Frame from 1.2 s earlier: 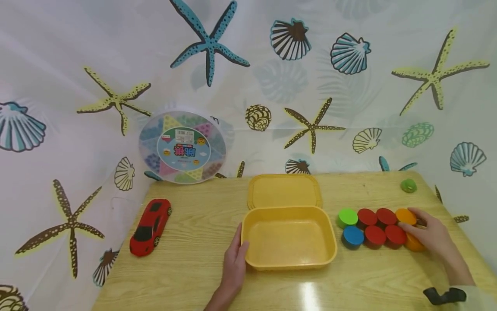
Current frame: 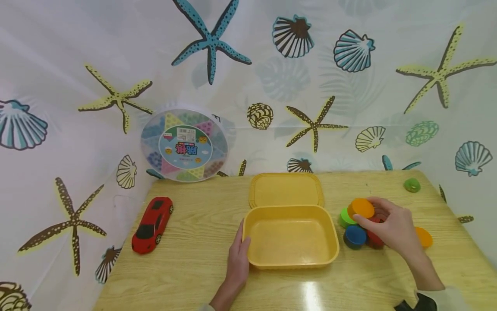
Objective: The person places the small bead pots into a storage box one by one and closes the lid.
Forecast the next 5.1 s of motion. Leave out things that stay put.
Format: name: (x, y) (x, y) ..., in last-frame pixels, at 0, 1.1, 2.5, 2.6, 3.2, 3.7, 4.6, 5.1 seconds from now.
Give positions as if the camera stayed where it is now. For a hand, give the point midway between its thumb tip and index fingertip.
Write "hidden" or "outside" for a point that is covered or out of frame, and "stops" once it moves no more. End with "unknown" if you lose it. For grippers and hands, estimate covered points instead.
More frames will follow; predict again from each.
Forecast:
orange bead pot: (361, 209) (275, 228) (261, 224) stops
right hand: (335, 203) (258, 223) (263, 216) (269, 215) (310, 209) (366, 210) (386, 226) (391, 227)

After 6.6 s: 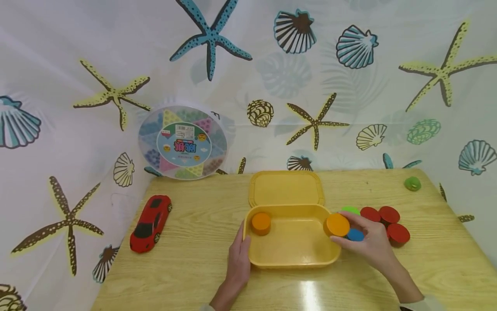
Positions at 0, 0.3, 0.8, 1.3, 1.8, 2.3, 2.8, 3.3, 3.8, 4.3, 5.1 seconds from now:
orange bead pot: (336, 225) (310, 230) (276, 241) (265, 246) (261, 246) stops
right hand: (313, 218) (288, 224) (258, 236) (250, 240) (248, 239) (268, 222) (308, 205) (348, 199) (365, 205) stops

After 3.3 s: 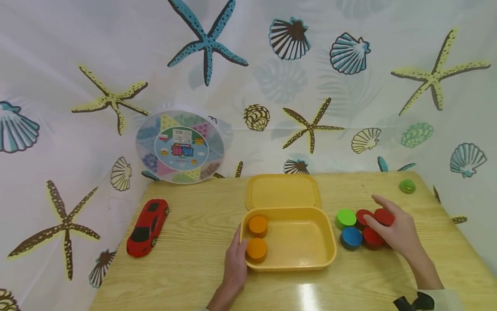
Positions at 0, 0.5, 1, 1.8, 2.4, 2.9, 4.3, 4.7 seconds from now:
red bead pot: (384, 217) (384, 217) (384, 217) (386, 217) (397, 209) (359, 209) (279, 227) (278, 226)
right hand: (343, 201) (361, 207) (360, 207) (358, 208) (368, 201) (336, 202) (262, 222) (262, 221)

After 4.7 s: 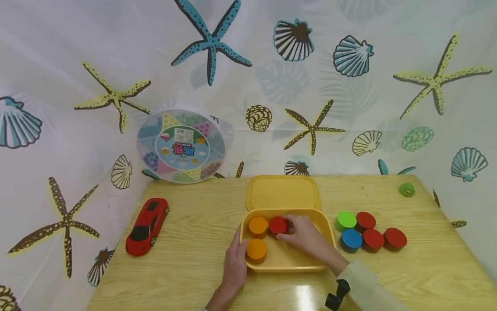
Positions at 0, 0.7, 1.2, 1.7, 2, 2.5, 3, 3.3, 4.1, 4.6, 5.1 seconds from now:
red bead pot: (394, 239) (394, 239) (394, 239) (394, 239) (394, 239) (394, 239) (396, 238) (395, 239) (398, 238) (399, 231) (347, 227)
right hand: (262, 222) (269, 216) (293, 213) (327, 211) (346, 213) (364, 220) (365, 226) (365, 226) (370, 226) (370, 221) (323, 218)

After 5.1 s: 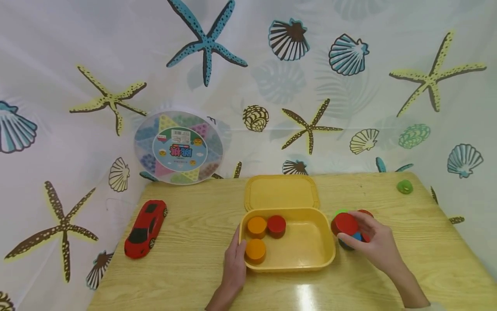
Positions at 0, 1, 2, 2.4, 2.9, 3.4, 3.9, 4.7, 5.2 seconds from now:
red bead pot: (345, 225) (279, 248) stops
red bead pot: (366, 214) (366, 214) (366, 214) (366, 214) (364, 218) (367, 217) (374, 212) (306, 225) (296, 225)
right hand: (321, 217) (263, 241) (294, 211) (337, 202) (338, 210) (341, 209) (347, 204) (284, 218) (276, 220)

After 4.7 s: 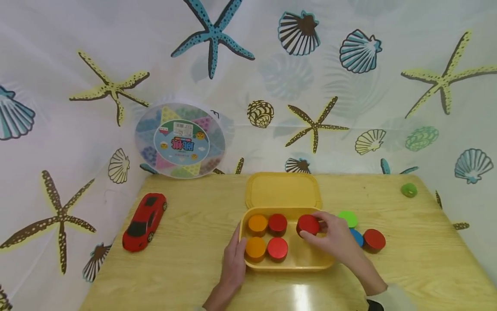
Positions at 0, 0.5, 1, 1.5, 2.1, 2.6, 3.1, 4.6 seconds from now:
red bead pot: (308, 225) (298, 225) stops
red bead pot: (374, 240) (374, 240) (374, 240) (374, 240) (374, 240) (376, 239) (381, 235) (306, 242)
right hand: (286, 218) (278, 219) (284, 213) (320, 213) (348, 221) (344, 227) (350, 223) (282, 233)

